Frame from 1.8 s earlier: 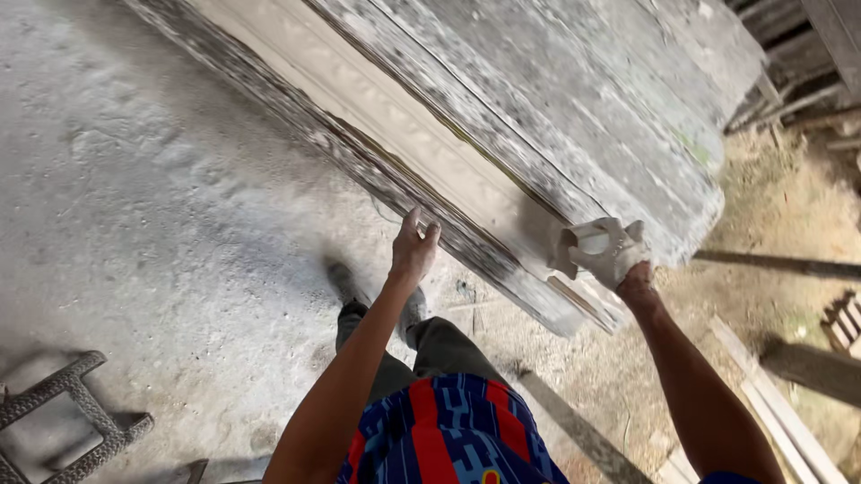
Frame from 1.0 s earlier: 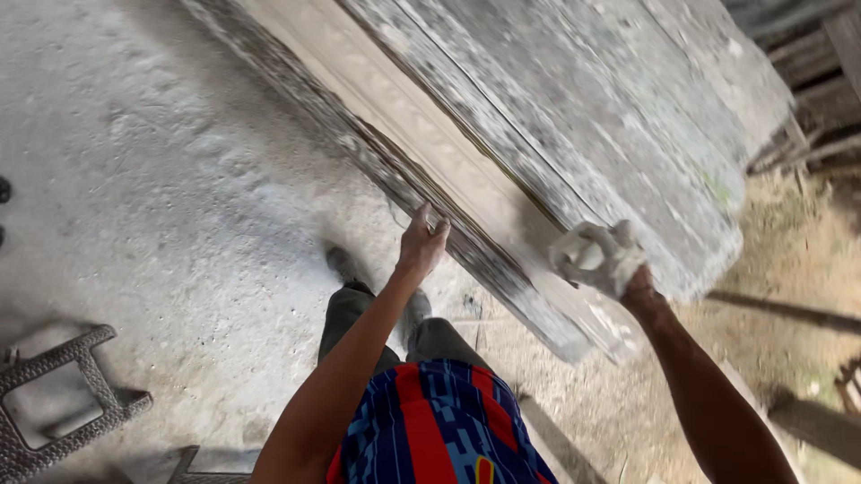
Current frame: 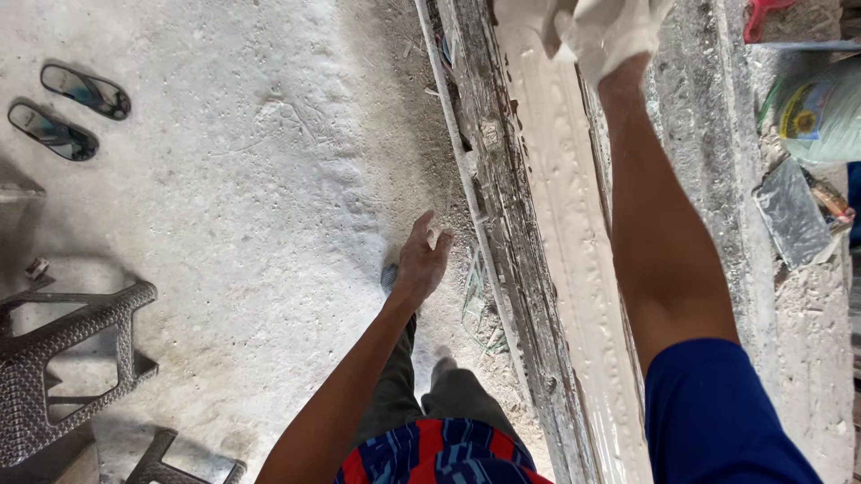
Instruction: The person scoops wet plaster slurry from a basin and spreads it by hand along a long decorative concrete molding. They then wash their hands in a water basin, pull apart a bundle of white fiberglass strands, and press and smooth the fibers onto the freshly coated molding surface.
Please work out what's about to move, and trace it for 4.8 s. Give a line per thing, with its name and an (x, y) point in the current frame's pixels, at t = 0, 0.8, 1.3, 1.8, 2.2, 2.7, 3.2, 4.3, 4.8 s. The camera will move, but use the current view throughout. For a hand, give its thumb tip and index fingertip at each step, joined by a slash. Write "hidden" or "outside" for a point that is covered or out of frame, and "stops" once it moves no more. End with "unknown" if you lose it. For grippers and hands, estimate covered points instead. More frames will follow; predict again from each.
plaster-coated scoop cup: (576, 20) (586, 129) outside outside outside outside outside hidden hidden
left hand: (453, 227)/(430, 205) (442, 128)/(421, 111) outside outside outside outside outside (530, 45)/(492, 16) (580, 242)/(546, 205)
right hand: (559, 18)/(618, 2) (560, 143)/(595, 105) outside outside outside outside outside (510, 62)/(516, 14) (564, 236)/(567, 195)

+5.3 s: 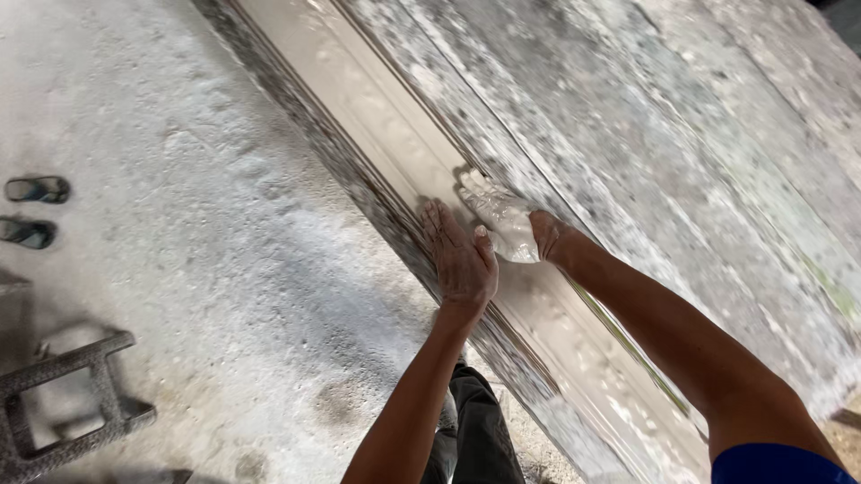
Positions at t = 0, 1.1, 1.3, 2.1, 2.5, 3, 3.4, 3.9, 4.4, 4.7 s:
left hand: (482, 225)/(440, 203) (708, 478)/outside (754, 437)/(779, 448) (347, 363)/(377, 342) (358, 353)/(388, 335) (406, 347)/(439, 330) (413, 338)/(447, 324) (507, 407)/(536, 413) (637, 429)/(673, 438) (689, 482)/outside
right hand: (469, 217)/(459, 170) outside outside (469, 76)/(471, 95) (433, 143)/(435, 106) (571, 322)/(564, 286) (368, 162)/(358, 118) (486, 275)/(473, 241) (628, 472)/(614, 437) outside

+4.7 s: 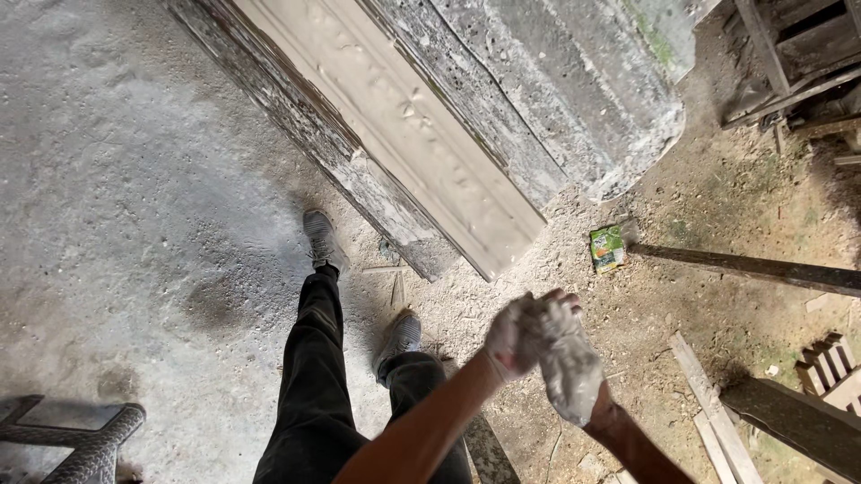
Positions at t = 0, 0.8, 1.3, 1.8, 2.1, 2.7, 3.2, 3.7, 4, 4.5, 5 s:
left hand: (536, 294)/(561, 297) (179, 136)/(209, 111) (259, 211)/(284, 202) (344, 236)/(371, 237) (419, 287)/(440, 289) (382, 301)/(404, 303) (208, 60)/(278, 53) outside outside outside outside
right hand: (534, 341)/(539, 315) (362, 70)/(364, 64) outside (325, 83)/(326, 56) (468, 247)/(453, 214) (571, 211)/(552, 194) (382, 43)/(320, 92) outside outside outside outside

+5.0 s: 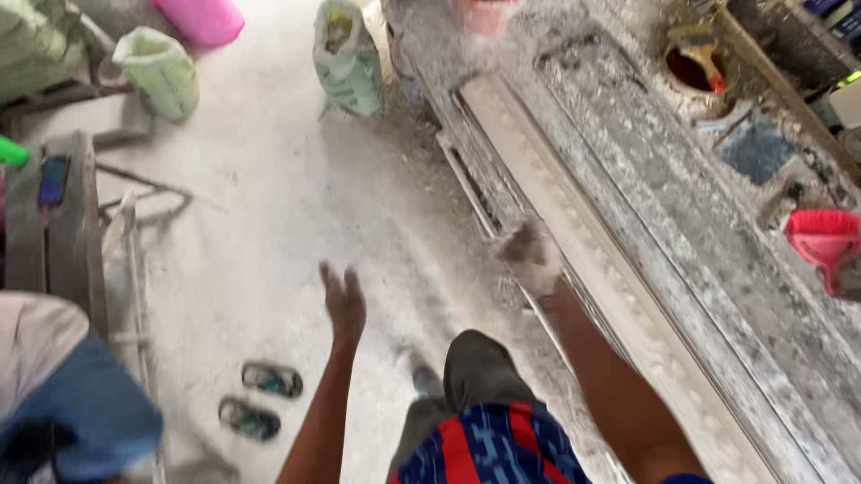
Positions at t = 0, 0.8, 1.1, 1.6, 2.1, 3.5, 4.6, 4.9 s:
left hand: (349, 268)/(324, 263) (221, 193)/(219, 190) (253, 130)/(248, 128) (333, 28)/(336, 32) (381, 53)/(384, 62) (406, 95)/(400, 99) (416, 77)/(408, 80) (407, 91)/(402, 94)
right hand: (515, 223)/(513, 230) (554, 125)/(554, 132) (515, 89)/(507, 103) (387, 39)/(383, 50) (405, 60)/(408, 70) (404, 75)/(403, 84) (413, 69)/(412, 78) (407, 82)/(415, 91)

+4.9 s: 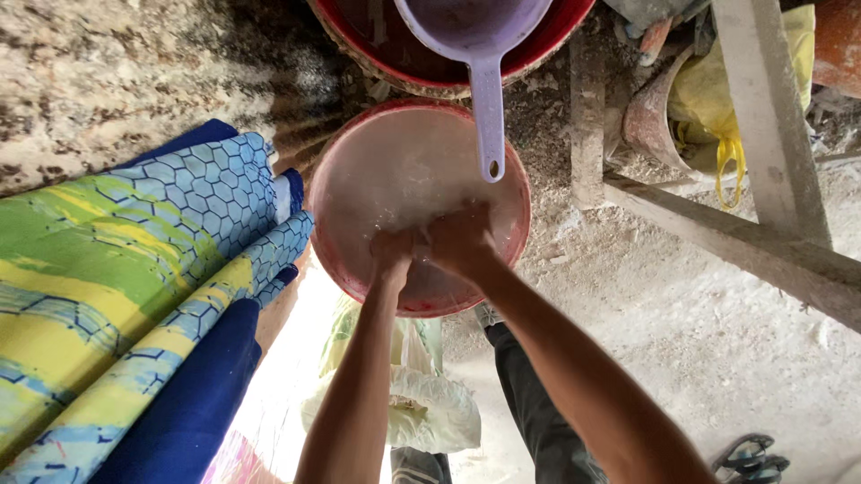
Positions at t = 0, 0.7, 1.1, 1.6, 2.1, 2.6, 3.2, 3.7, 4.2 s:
green scrub brush: hidden hidden (439, 233) (453, 168) (465, 150) hidden hidden hidden hidden
blue and multicolored patterned cloth: (128, 302) (128, 302) (128, 302) (128, 302) (128, 302) (128, 302) (128, 302) (128, 302) (253, 315)
left hand: (417, 222)/(399, 222) (409, 233)/(411, 230) (373, 216)/(380, 212) (386, 215)/(390, 214) (370, 220)/(399, 202) (472, 249)/(452, 231) (405, 245)/(406, 229) (281, 304)/(310, 277) outside/(168, 478)
right hand: (414, 230)/(428, 208) (451, 264)/(456, 246) (437, 250)/(445, 232) (472, 188)/(477, 159) (417, 214)/(396, 209) (453, 190)/(410, 186) (374, 251)/(406, 237) (213, 320)/(230, 233) (276, 438)/(289, 409)

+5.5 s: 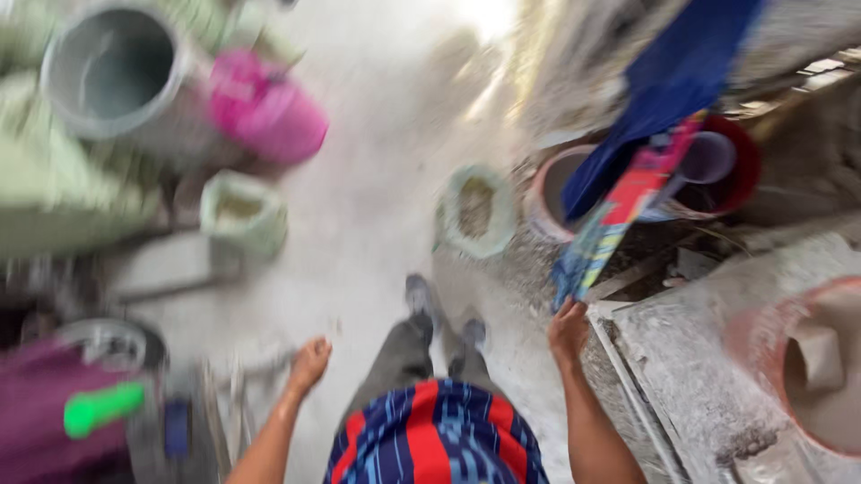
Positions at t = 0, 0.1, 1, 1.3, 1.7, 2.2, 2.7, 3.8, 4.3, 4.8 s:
bundle of white fiberglass strands: hidden hidden hidden hidden (176, 120) (196, 119) (144, 88) (157, 82) (155, 90) (141, 76)
left hand: (338, 333)/(329, 328) (319, 345)/(313, 343) (210, 309)/(217, 314) (198, 300)/(209, 307) (257, 273)/(273, 285) unknown
right hand: (569, 281)/(573, 290) (564, 280)/(569, 293) (340, 170)/(349, 180) (201, 93)/(215, 99) (163, 104)/(174, 100) (169, 151)/(183, 118) (145, 97)/(134, 80) (156, 86)/(124, 62) (156, 67)/(132, 46) (145, 69)/(124, 57)

